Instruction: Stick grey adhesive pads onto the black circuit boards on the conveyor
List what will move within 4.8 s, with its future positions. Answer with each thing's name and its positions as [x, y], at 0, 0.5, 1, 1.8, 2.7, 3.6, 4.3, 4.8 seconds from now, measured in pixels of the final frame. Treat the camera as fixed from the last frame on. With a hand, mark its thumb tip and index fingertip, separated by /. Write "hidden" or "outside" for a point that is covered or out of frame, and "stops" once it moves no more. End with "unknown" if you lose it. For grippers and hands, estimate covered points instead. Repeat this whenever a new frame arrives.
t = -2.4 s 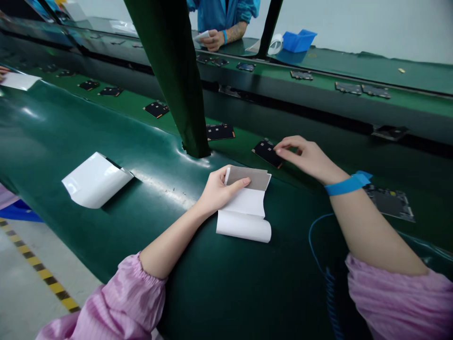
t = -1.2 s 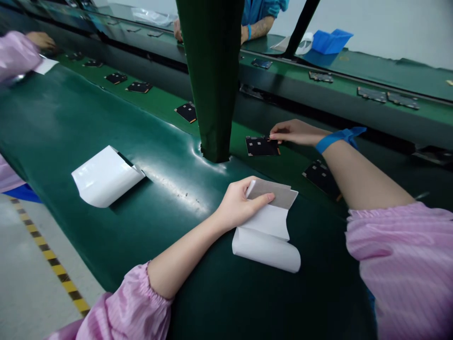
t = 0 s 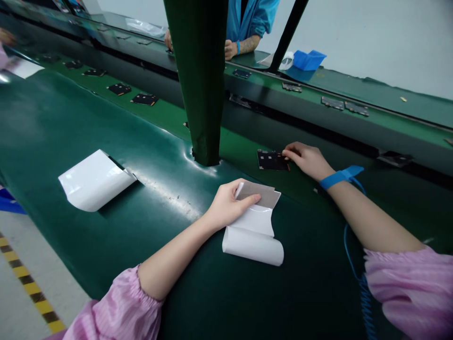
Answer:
black circuit board: [346, 199] [346, 199] [346, 199] outside hidden hidden hidden hidden
black circuit board: [273, 161] [273, 161] [273, 161] [273, 161] [384, 201] [425, 236] stops
right hand: [280, 151]/[281, 155] [286, 158]/[290, 162] [304, 158]/[306, 154] outside [368, 205]/[367, 188] [276, 190]/[275, 191] [287, 162]/[286, 167] [292, 166]/[291, 171]

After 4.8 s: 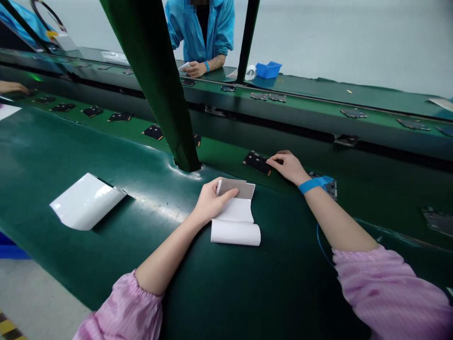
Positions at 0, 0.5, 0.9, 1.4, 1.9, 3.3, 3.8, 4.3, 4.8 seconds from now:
black circuit board: [259, 163] [270, 166] [295, 161] [398, 212] stops
left hand: [237, 190]/[232, 189] [237, 191]/[233, 190] [237, 191]/[233, 190] [238, 191]/[233, 189] [239, 191]/[235, 189] [237, 190]/[234, 188] [232, 183]/[227, 184] stops
right hand: [266, 161]/[267, 165] [274, 176]/[279, 166] [293, 166]/[301, 150] [249, 177]/[249, 179] [248, 173]/[252, 178] [248, 144]/[251, 143] [229, 171]/[236, 176] [232, 172]/[239, 177] [236, 151]/[239, 155]

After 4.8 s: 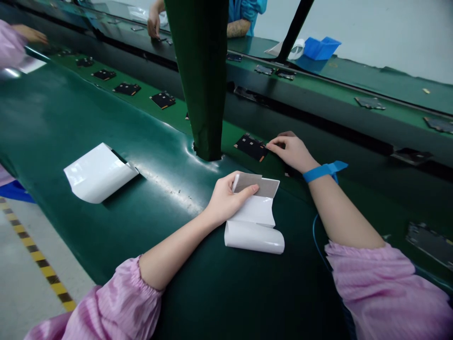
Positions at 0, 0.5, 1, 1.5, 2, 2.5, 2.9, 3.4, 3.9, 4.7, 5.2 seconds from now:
black circuit board: hidden hidden [331, 181] [415, 192] [407, 223] stops
black circuit board: [251, 147] [251, 147] [251, 147] [251, 147] [313, 165] [345, 189] [429, 254] stops
right hand: [264, 145]/[265, 151] [268, 152]/[271, 152] [335, 194]/[334, 176] [367, 198]/[382, 177] [320, 173]/[334, 160] [279, 171]/[276, 169] [261, 177]/[267, 181] [263, 136]/[268, 141] [267, 141]/[273, 143] [264, 168]/[266, 174] [252, 136]/[251, 139]

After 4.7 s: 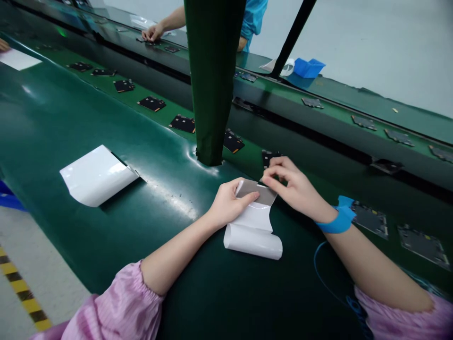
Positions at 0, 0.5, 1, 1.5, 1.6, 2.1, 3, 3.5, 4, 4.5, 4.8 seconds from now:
black circuit board: [271, 159] [271, 159] [271, 159] [271, 159] [271, 159] [271, 159] [271, 159] [271, 159] outside hidden hidden
black circuit board: [232, 142] [232, 142] [232, 142] [232, 142] [232, 142] [232, 142] [232, 142] [232, 142] [232, 142] [369, 198] [430, 203]
right hand: [264, 174]/[265, 179] [250, 143]/[249, 146] [255, 151]/[256, 151] [258, 177]/[258, 181] [255, 181]/[256, 185] [256, 171]/[258, 176] [238, 148]/[241, 151] [319, 163]/[321, 168] [392, 211]/[418, 210] [312, 195]/[326, 191] [360, 189]/[380, 181]

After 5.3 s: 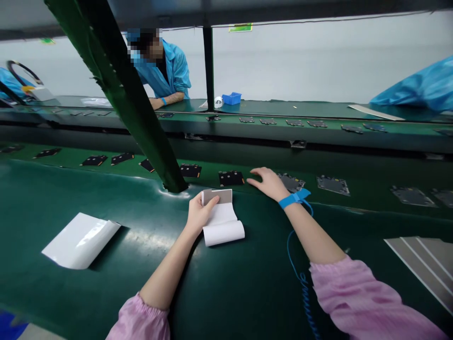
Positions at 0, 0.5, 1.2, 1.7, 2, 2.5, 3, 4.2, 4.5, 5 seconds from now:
black circuit board: [231, 178] [245, 169] [261, 179] stops
left hand: [219, 197]/[215, 198] [219, 197]/[215, 199] [221, 199]/[217, 201] [224, 202]/[219, 204] [222, 198]/[219, 202] [221, 197]/[218, 206] [224, 200]/[227, 202] [223, 199]/[220, 209] [222, 198]/[220, 209] [222, 198]/[224, 204]
right hand: [247, 179]/[249, 174] [253, 168]/[256, 161] [219, 191]/[220, 192] [218, 193]/[219, 195] [220, 190]/[223, 194] [234, 167]/[238, 171] [240, 173]/[243, 175] [218, 192]/[225, 195] [222, 183]/[227, 189] [230, 170]/[232, 174]

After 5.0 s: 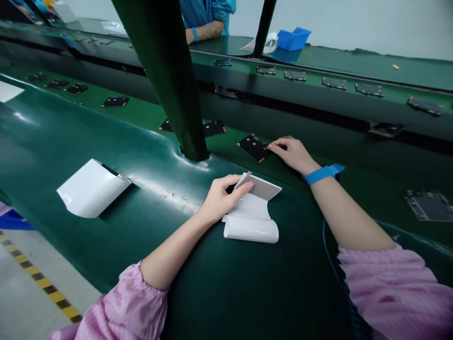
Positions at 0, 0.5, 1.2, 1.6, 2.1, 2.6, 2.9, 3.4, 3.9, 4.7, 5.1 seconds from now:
sheet of grey adhesive pads with curled white backing: [251, 208] [252, 208] [250, 210] [250, 212] [249, 211] [250, 211] [250, 210] [252, 212] [287, 216] [291, 221] [293, 220]
black circuit board: [253, 150] [253, 150] [253, 150] [253, 150] hidden hidden hidden [449, 212] outside hidden hidden
black circuit board: [254, 147] [254, 147] [254, 147] [254, 147] [254, 147] [254, 147] [254, 147] [254, 147] [254, 147] outside [414, 198]
left hand: [253, 184]/[252, 191] [252, 185]/[252, 191] [253, 186]/[250, 194] [252, 185]/[254, 191] [252, 185]/[254, 193] [253, 185]/[253, 195] [253, 185]/[253, 196] [255, 187]/[249, 195] [289, 190]/[270, 186] [294, 193]/[277, 195] [293, 192]/[277, 196]
right hand: [267, 146]/[266, 151] [273, 151]/[277, 151] [246, 172]/[250, 176] [251, 154]/[255, 160] [252, 134]/[256, 137] [260, 137]/[263, 139] [263, 139]/[264, 133] [418, 200]/[440, 212] outside [421, 183]/[447, 165] [363, 180]/[361, 180]

